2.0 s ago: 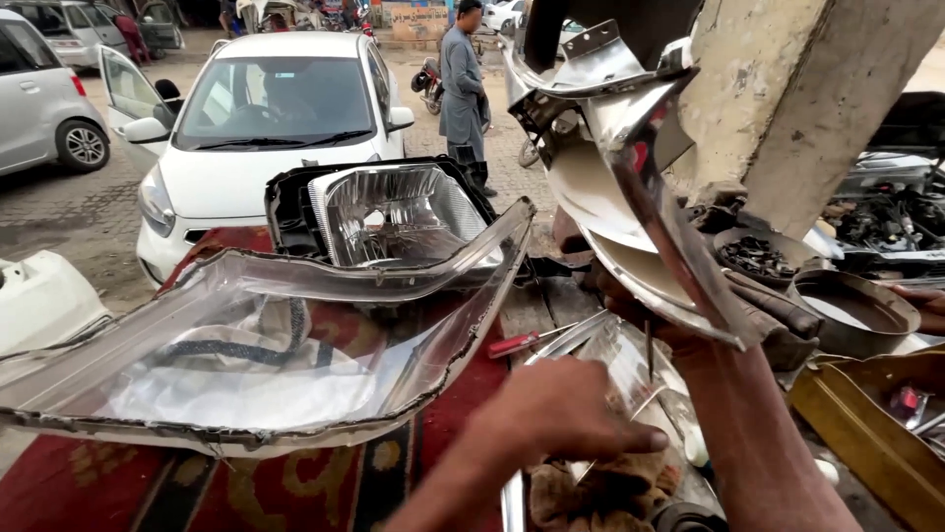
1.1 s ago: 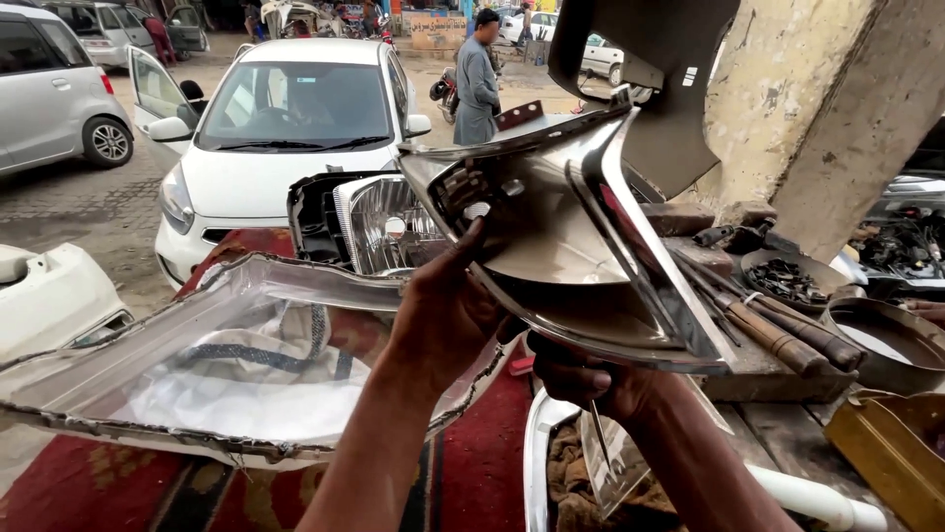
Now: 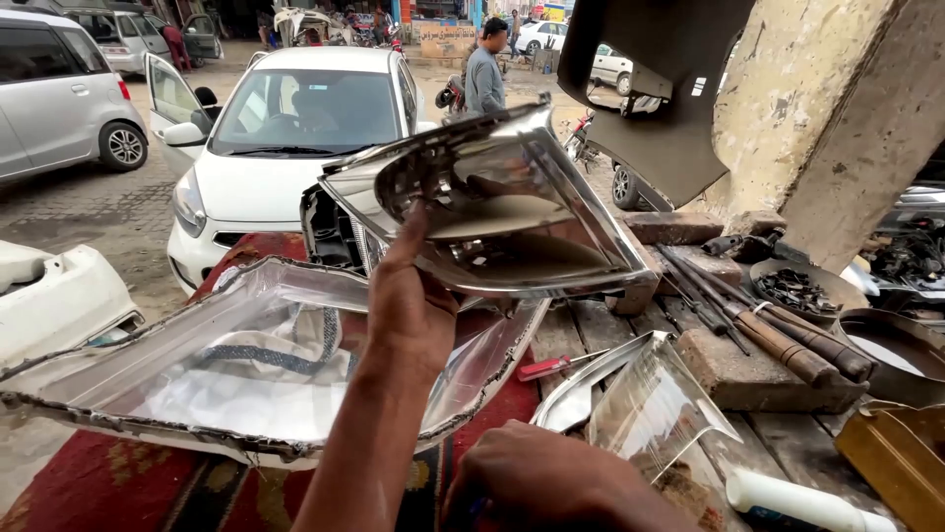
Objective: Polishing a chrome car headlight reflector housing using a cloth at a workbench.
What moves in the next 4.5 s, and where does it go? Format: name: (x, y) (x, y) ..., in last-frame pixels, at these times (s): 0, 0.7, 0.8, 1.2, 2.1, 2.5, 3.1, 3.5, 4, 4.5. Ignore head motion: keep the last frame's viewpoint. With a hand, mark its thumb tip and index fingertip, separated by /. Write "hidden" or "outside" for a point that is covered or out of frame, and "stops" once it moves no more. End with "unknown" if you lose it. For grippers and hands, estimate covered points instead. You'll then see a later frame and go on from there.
chrome headlight reflector housing: (487, 207) (477, 244) (476, 244) (487, 252) (484, 252) (482, 255) (464, 250) (445, 245) (444, 252) (440, 240)
small clear plastic lens: (657, 402) (657, 402) (657, 402) (657, 402) (585, 349) (559, 370) (580, 329) stops
left hand: (421, 208)/(444, 213) (439, 222)/(449, 226) (431, 217)/(451, 219) (421, 229)/(454, 228) (412, 227)/(449, 226) (408, 230)/(443, 228) (393, 216)/(433, 218) (376, 212)/(403, 213) (380, 215)/(402, 214) (372, 211)/(397, 208)
right hand: (477, 521)/(432, 529) (565, 422)/(556, 423) (603, 363)/(628, 389) (631, 346)/(662, 340) (632, 266)/(638, 266) (605, 335)/(609, 344) (589, 348)/(610, 360) (505, 382)/(533, 415) (492, 415)/(534, 438) (492, 414)/(530, 440)

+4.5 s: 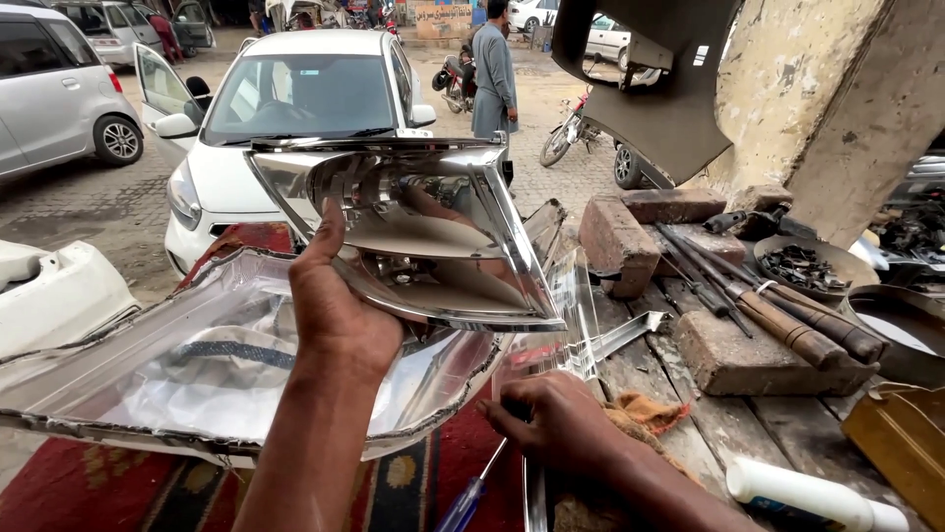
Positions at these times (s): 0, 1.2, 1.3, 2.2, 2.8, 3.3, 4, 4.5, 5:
chrome headlight reflector housing: (413, 229) (416, 234) (415, 232) (421, 244) (435, 230) (445, 243) (412, 227) (381, 219) (415, 199)
brown polishing cloth: (628, 458) (628, 458) (628, 458) (628, 458) (628, 458) (622, 450) (630, 486) (609, 429) (534, 411)
left hand: (336, 200)/(366, 196) (342, 201)/(376, 196) (343, 202)/(374, 199) (345, 206)/(372, 202) (361, 201)/(392, 215) (424, 221)/(422, 204) (381, 206)/(387, 189) (368, 204)/(366, 199) (433, 227)/(385, 226)
right hand: (480, 410)/(520, 435) (476, 408)/(513, 434) (475, 407)/(516, 434) (479, 408)/(512, 437) (513, 409)/(532, 431) (617, 398)/(621, 399) (614, 445)/(627, 433) (623, 336)/(613, 322) (523, 295)/(528, 272)

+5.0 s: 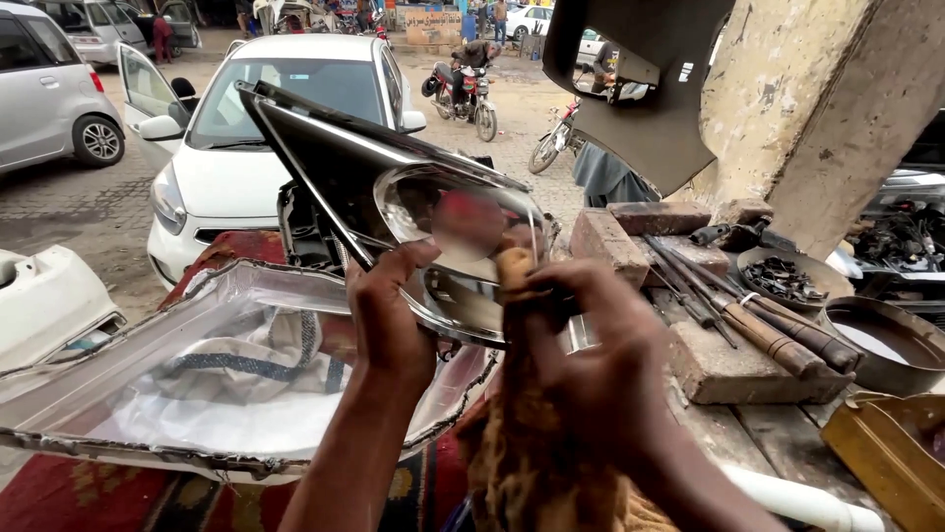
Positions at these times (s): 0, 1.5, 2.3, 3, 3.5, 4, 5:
chrome headlight reflector housing: (413, 214) (435, 222) (423, 229) (461, 218) (463, 231) (449, 238) (435, 233)
brown polishing cloth: (539, 429) (505, 454) (539, 477) (515, 467) (499, 482) (501, 498) (534, 490)
left hand: (432, 243)/(382, 240) (439, 272)/(404, 248) (411, 258)/(401, 254) (466, 276)/(411, 269) (467, 277)/(436, 264) (450, 272)/(465, 246) (431, 266)/(432, 258)
right hand: (520, 310)/(525, 288) (473, 383)/(469, 326) (571, 414)/(564, 397) (499, 365)/(504, 354) (468, 393)/(464, 313) (459, 394)/(453, 320) (563, 413)/(562, 381)

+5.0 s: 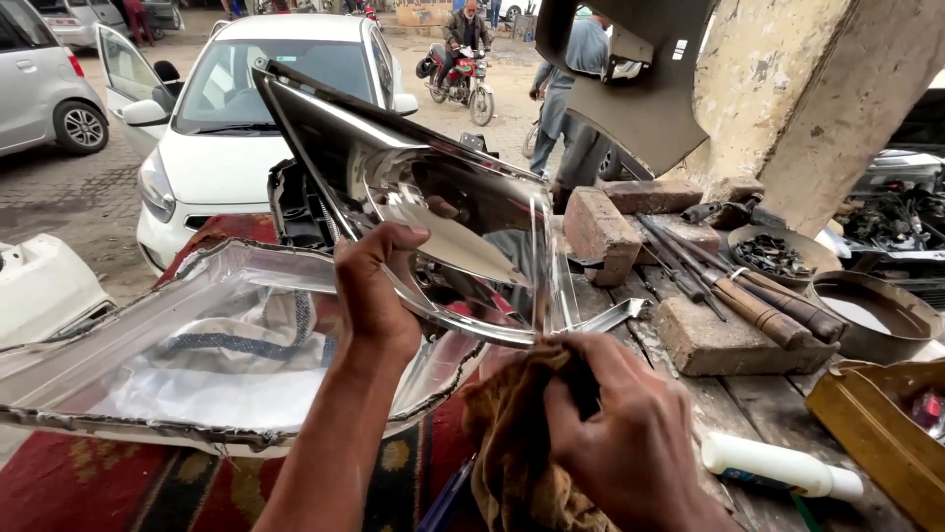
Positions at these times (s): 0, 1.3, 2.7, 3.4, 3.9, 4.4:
chrome headlight reflector housing: (425, 207) (422, 209) (459, 224) (463, 215) (453, 207) (459, 217)
brown polishing cloth: (524, 451) (540, 456) (485, 438) (476, 392) (464, 396) (468, 412)
left hand: (422, 240)/(423, 233) (415, 228)/(416, 224) (441, 229)/(469, 222) (450, 234)/(419, 237) (447, 228)/(413, 238) (443, 224)/(464, 220)
right hand: (554, 383)/(553, 352) (580, 370)/(558, 363) (469, 363)/(460, 364) (464, 389)/(477, 305) (463, 389)/(460, 280) (472, 368)/(457, 307)

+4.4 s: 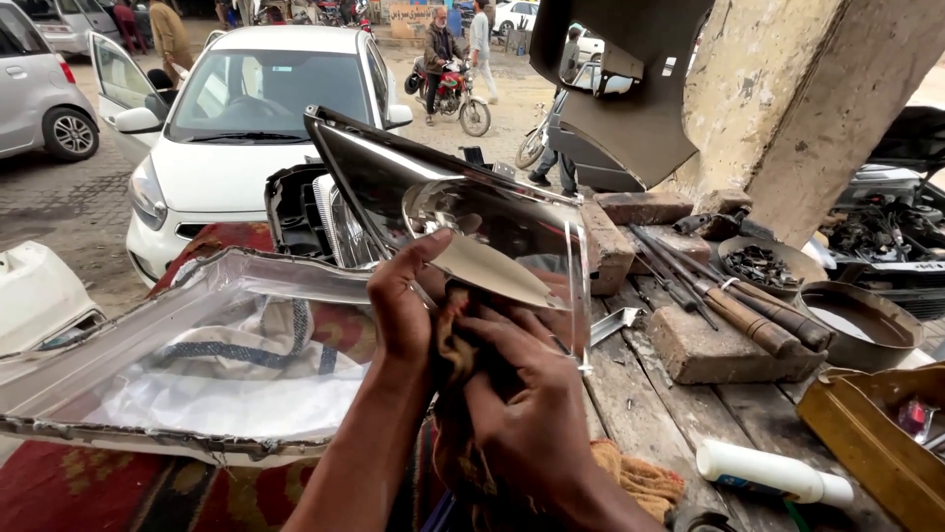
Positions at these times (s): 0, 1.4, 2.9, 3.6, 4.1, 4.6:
chrome headlight reflector housing: (461, 229) (455, 244) (435, 245) (431, 243) (439, 239) (445, 237)
brown polishing cloth: (470, 421) (463, 428) (510, 457) (515, 460) (520, 456) (526, 457)
left hand: (446, 235)/(466, 232) (437, 240)/(455, 250) (413, 223)/(436, 229) (416, 223)/(417, 216) (426, 225)/(433, 223) (436, 229)/(437, 219)
right hand: (473, 377)/(459, 317) (464, 383)/(465, 343) (473, 375)/(446, 318) (462, 347)/(447, 299) (481, 357)/(463, 304) (486, 353)/(467, 306)

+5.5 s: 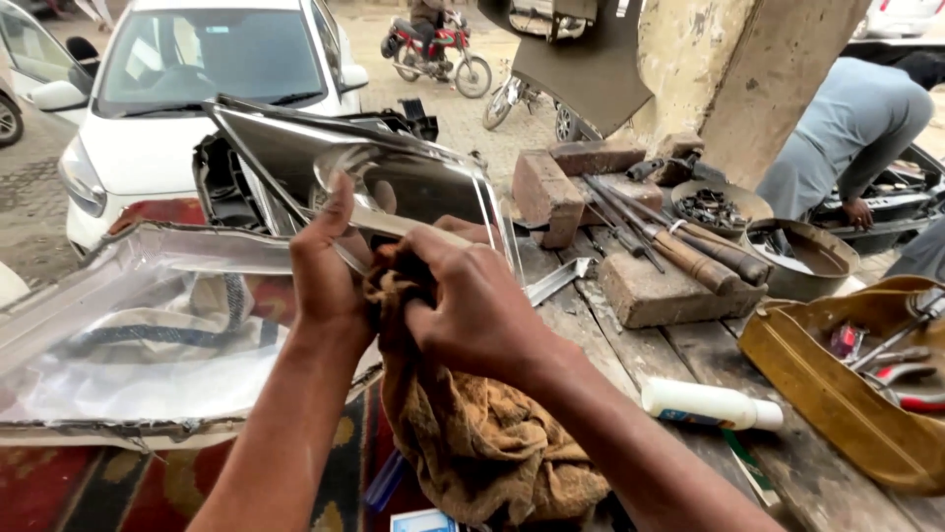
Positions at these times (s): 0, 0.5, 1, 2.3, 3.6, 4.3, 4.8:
chrome headlight reflector housing: (376, 192) (358, 201) (374, 197) (358, 205) (359, 179) (331, 175) (342, 182)
brown polishing cloth: (472, 429) (475, 413) (475, 408) (452, 436) (467, 398) (466, 414) (486, 429)
left hand: (344, 174)/(372, 174) (339, 207)/(348, 199) (367, 212)/(374, 208) (348, 171)/(365, 240) (354, 192)/(373, 174) (328, 184)/(350, 168) (332, 182)/(342, 161)
right hand: (413, 306)/(387, 273) (456, 292)/(425, 292) (455, 289)/(419, 287) (402, 332)/(377, 275) (479, 253)/(473, 246) (406, 323)/(404, 281) (489, 330)/(498, 345)

